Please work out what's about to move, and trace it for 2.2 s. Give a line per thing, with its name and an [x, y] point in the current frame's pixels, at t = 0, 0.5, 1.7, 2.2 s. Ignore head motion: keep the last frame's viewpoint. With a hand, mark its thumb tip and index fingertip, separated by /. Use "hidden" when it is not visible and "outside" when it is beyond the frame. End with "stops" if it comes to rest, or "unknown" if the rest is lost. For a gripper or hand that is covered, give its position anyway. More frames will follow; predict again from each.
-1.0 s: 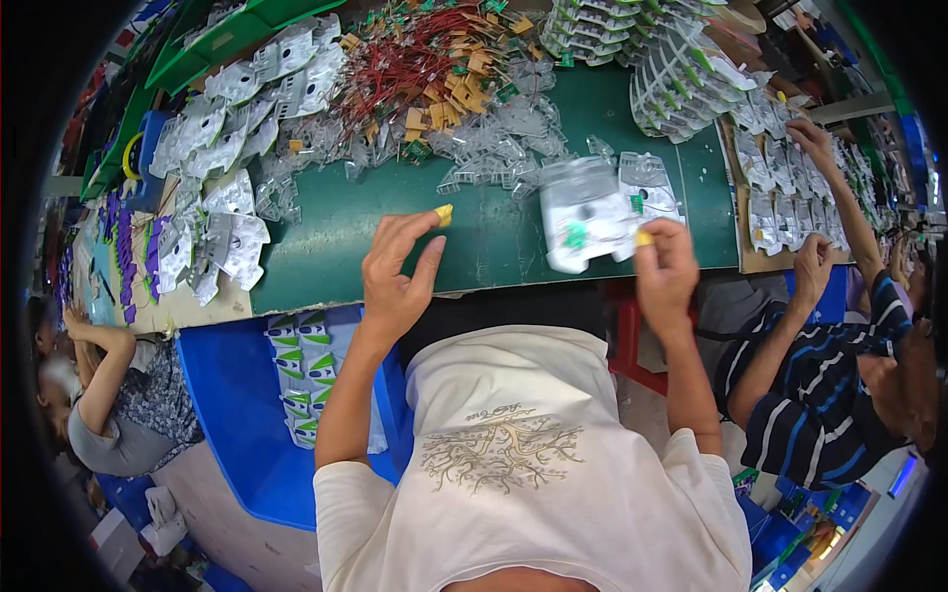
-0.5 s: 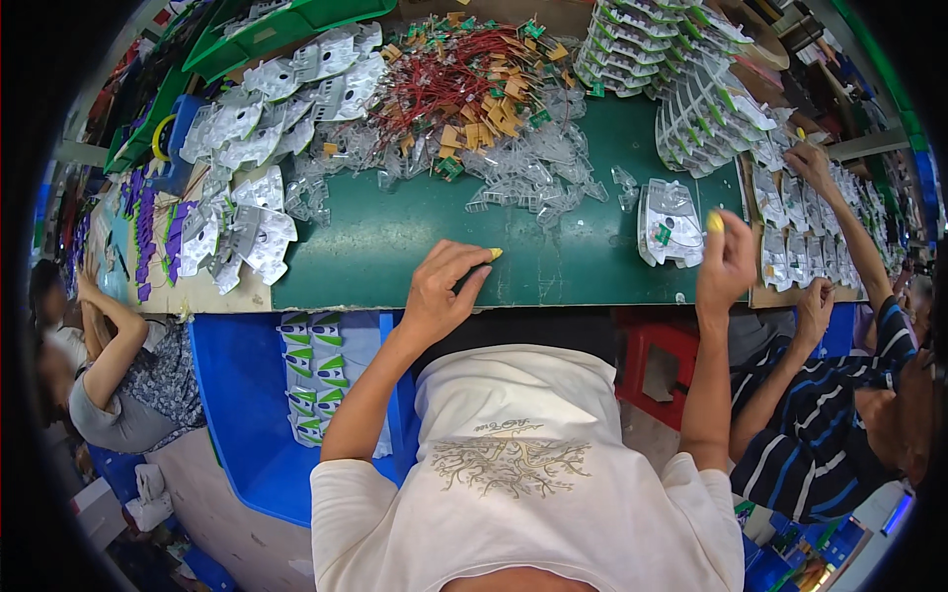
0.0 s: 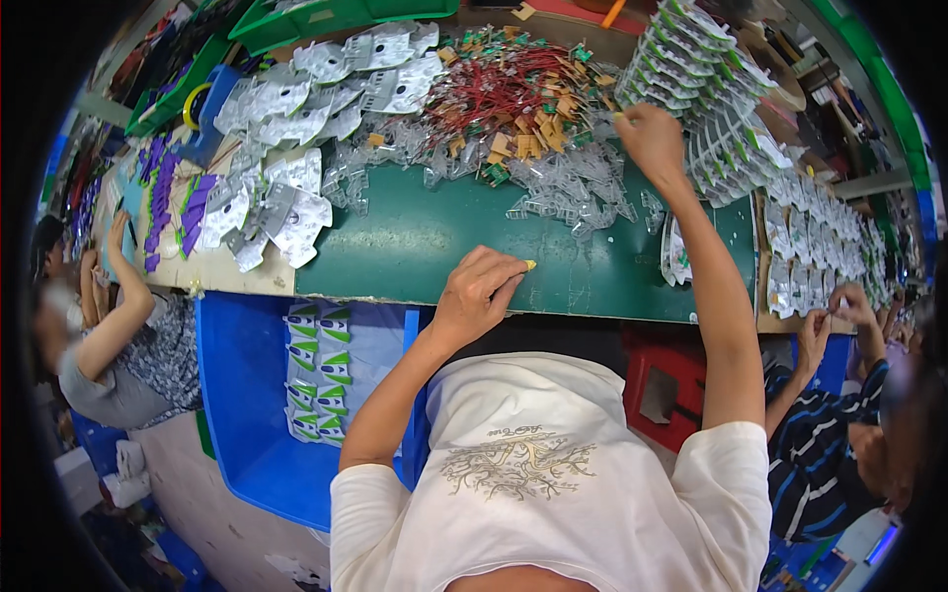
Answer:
left hand: [516, 277]/[522, 268] [489, 260]/[487, 242] [486, 292]/[492, 284] [314, 250]/[305, 232]
right hand: [618, 118]/[625, 118] [614, 229]/[606, 213] [510, 293]/[497, 288] [540, 285]/[537, 280]

